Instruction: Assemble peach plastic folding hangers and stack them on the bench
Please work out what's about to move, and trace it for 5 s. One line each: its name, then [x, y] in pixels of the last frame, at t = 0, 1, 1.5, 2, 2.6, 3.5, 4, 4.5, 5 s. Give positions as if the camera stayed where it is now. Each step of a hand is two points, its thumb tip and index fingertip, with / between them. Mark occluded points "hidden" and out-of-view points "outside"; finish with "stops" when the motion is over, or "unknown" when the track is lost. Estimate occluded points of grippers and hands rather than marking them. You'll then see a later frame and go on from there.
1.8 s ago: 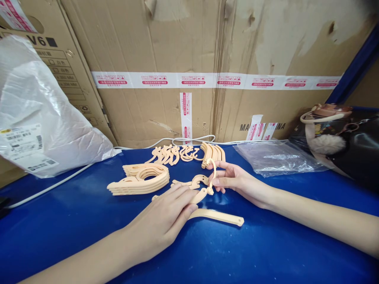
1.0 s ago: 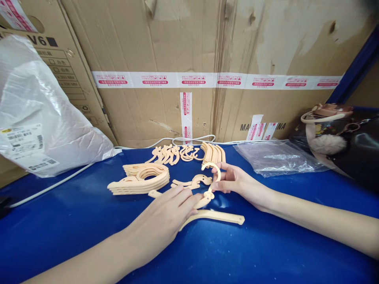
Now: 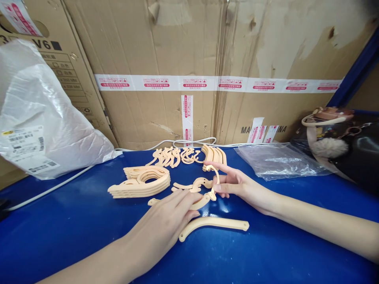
peach plastic hanger hook: [217, 176] [219, 175] [222, 174] [222, 175] [206, 169] [197, 169] [204, 174] stops
peach curved hanger arm: [191, 206] [191, 207] [193, 208] [194, 207] [183, 225] [178, 228] [177, 234] [171, 238] [178, 231]
peach curved hanger arm: [213, 222] [213, 222] [213, 222] [213, 222] [216, 221] [227, 205] [220, 208] [221, 212] [220, 214]
left hand: [197, 211]/[205, 203] [197, 211]/[203, 204] [198, 214]/[207, 203] [196, 214]/[206, 202] [210, 199]/[200, 207] [205, 194]/[205, 200] [205, 196]/[210, 208] [209, 200]/[216, 207] [211, 200]/[213, 216]
right hand: [212, 189]/[203, 162] [213, 189]/[205, 163] [214, 186]/[205, 162] [215, 187]/[205, 164] [216, 228]/[216, 213] [220, 214]/[223, 216] [218, 214]/[203, 202] [218, 218]/[211, 211] [219, 221]/[209, 216]

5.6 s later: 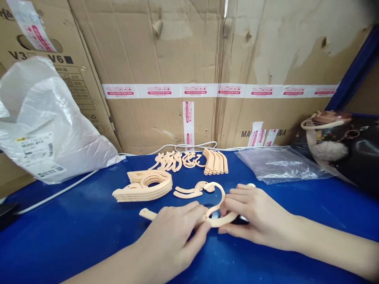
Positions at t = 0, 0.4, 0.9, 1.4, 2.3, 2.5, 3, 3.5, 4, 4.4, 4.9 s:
peach plastic hanger hook: [221, 191] [218, 186] [213, 186] [216, 178] [224, 188] [222, 186] [221, 181] [225, 185] [225, 182] [224, 184] [222, 187]
peach curved hanger arm: [155, 216] [155, 217] [153, 216] [221, 222] [225, 203] [220, 206] [218, 215] [221, 211] [220, 209] [222, 212] [221, 214]
peach curved hanger arm: [231, 215] [230, 200] [219, 186] [221, 172] [220, 183] [223, 182] [228, 177] [228, 177] [228, 174] [228, 175] [226, 180]
small peach hanger clip: [191, 195] [191, 195] [191, 195] [191, 195] [200, 200] [195, 201] [194, 199] [198, 199] [204, 205] [204, 212] [202, 218]
left hand: [208, 222]/[203, 234] [209, 219]/[199, 233] [209, 218]/[199, 233] [206, 224]/[211, 228] [183, 207]/[197, 200] [179, 203]/[198, 195] [199, 201]/[199, 202] [198, 203]/[199, 212] [203, 208]/[204, 219] [209, 218]/[200, 218] [208, 218]/[197, 217]
right hand: [220, 227]/[224, 220] [220, 216]/[228, 201] [221, 218]/[212, 200] [231, 188]/[230, 191] [227, 197]/[230, 195] [224, 209]/[227, 210] [222, 216]/[223, 216] [224, 216]/[221, 212] [223, 215]/[218, 209] [224, 218]/[221, 215] [223, 219]/[223, 223]

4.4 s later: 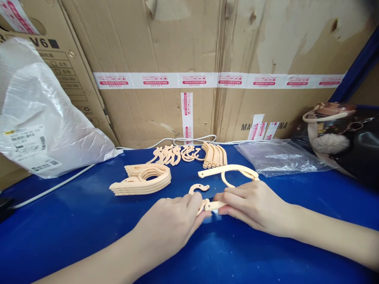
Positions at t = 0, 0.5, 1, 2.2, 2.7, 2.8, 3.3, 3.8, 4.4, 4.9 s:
peach plastic hanger hook: [223, 177] [221, 180] [219, 182] [215, 178] [217, 177] [217, 177] [216, 177] [216, 179] stops
peach curved hanger arm: [227, 168] [225, 173] [224, 175] [218, 170] [218, 168] [218, 167] [218, 168] [217, 170] stops
small peach hanger clip: [203, 205] [200, 210] [199, 213] [199, 217] hidden hidden hidden hidden hidden hidden
left hand: [208, 211]/[198, 211] [206, 211]/[196, 210] [206, 213]/[193, 218] [207, 218]/[201, 216] [203, 211]/[203, 205] [203, 211]/[202, 204] [204, 214]/[203, 207] [203, 213]/[203, 205] [199, 210]/[201, 200] [200, 212]/[202, 204]
right hand: [223, 211]/[219, 207] [222, 212]/[221, 216] [220, 213]/[219, 214] [228, 177]/[222, 180] [229, 177]/[222, 177] [229, 176]/[223, 177] [229, 178]/[220, 177] [228, 178]/[221, 178] [227, 182]/[223, 185] [228, 180]/[224, 183]

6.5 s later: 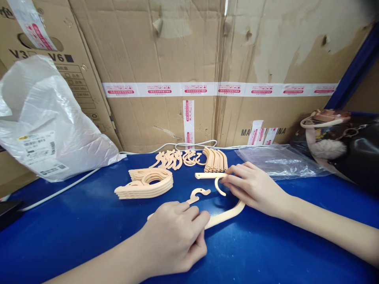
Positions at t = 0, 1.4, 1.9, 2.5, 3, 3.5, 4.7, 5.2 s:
peach plastic hanger hook: [217, 185] [223, 168] [216, 183] [228, 227] [211, 215] [198, 207] hidden hidden
peach curved hanger arm: [225, 215] [227, 223] [234, 218] [232, 267] [195, 239] hidden [178, 195] [178, 194]
peach curved hanger arm: [218, 175] [224, 158] [217, 173] [230, 222] [221, 229] [200, 222] [207, 211] [206, 210]
small peach hanger clip: hidden [212, 203] hidden hidden [202, 208] [199, 195] hidden hidden
small peach hanger clip: [194, 192] [194, 192] [194, 192] [194, 192] [214, 172] [231, 194] [224, 202] [224, 202]
left hand: [200, 227]/[198, 234] [197, 230]/[216, 230] [201, 235]/[230, 229] [203, 246]/[229, 250] [188, 204]/[204, 220] [192, 202]/[191, 205] [210, 215]/[210, 215] [210, 213]/[209, 214]
right hand: [228, 184]/[224, 186] [233, 172]/[225, 172] [228, 185]/[221, 186] [218, 193]/[212, 188] [224, 165]/[224, 166] [225, 189]/[213, 185] [221, 210]/[229, 216] [220, 208]/[228, 216]

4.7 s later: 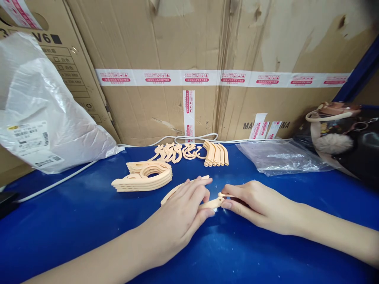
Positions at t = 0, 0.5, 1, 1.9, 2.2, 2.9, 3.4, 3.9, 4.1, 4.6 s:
peach plastic hanger hook: hidden hidden hidden [196, 199] [199, 194] [212, 200] [221, 196] [207, 194] [206, 186] [207, 185]
peach curved hanger arm: [176, 189] [177, 188] [176, 189] [193, 177] [190, 176] [194, 215] [209, 217] [213, 224] [213, 218] [213, 216]
peach curved hanger arm: [207, 205] [206, 203] [210, 204] [210, 227] [216, 229] [228, 213] [232, 206] [213, 189] [214, 179] [215, 178]
small peach hanger clip: hidden hidden hidden hidden hidden hidden [206, 200] [195, 210] [195, 206] [197, 205]
small peach hanger clip: [225, 196] [225, 196] [229, 199] [236, 206] [219, 206] [226, 188] [218, 184] [197, 193] [197, 188] [173, 178]
left hand: [210, 209]/[210, 209] [210, 207]/[209, 208] [210, 209]/[212, 213] [190, 207]/[206, 194] [198, 199]/[204, 187] [184, 200]/[209, 196] [198, 212]/[213, 190] [213, 234]/[208, 181] [213, 229]/[206, 177] [212, 226]/[208, 176]
right hand: [222, 204]/[229, 210] [221, 202]/[228, 210] [224, 205]/[226, 204] [241, 220]/[238, 223] [246, 218]/[232, 232] [239, 196]/[227, 205] [229, 193]/[224, 192] [226, 194]/[230, 197] [229, 198]/[235, 204] [228, 196]/[236, 201]

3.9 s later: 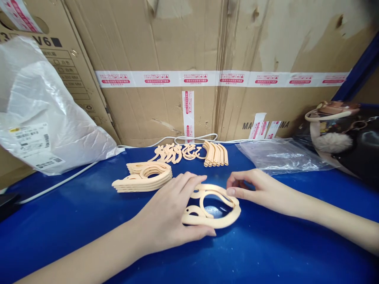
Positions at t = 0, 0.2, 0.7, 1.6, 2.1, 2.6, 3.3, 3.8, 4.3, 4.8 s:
peach plastic hanger hook: [207, 194] [206, 186] [207, 185] [148, 161] [148, 165] stops
peach curved hanger arm: [213, 223] [213, 218] [213, 216] [148, 174] [148, 176] [148, 176] [144, 178] stops
peach curved hanger arm: [213, 189] [214, 179] [215, 178] [149, 157] [149, 161] stops
small peach hanger clip: [195, 210] [196, 206] [197, 205] hidden hidden hidden [132, 174] stops
small peach hanger clip: [197, 193] [197, 188] [174, 179] [136, 163] stops
left hand: [213, 233]/[208, 181] [213, 229]/[205, 177] [212, 225]/[207, 176] [148, 172]/[150, 155] [149, 174]/[148, 159] [143, 180]/[147, 159] [131, 165]/[134, 162] [133, 166]/[136, 162] [117, 178]/[120, 170] [122, 179]/[120, 179]
right hand: [226, 194]/[230, 196] [228, 198]/[235, 204] [227, 196]/[236, 201] [228, 212]/[211, 187] stops

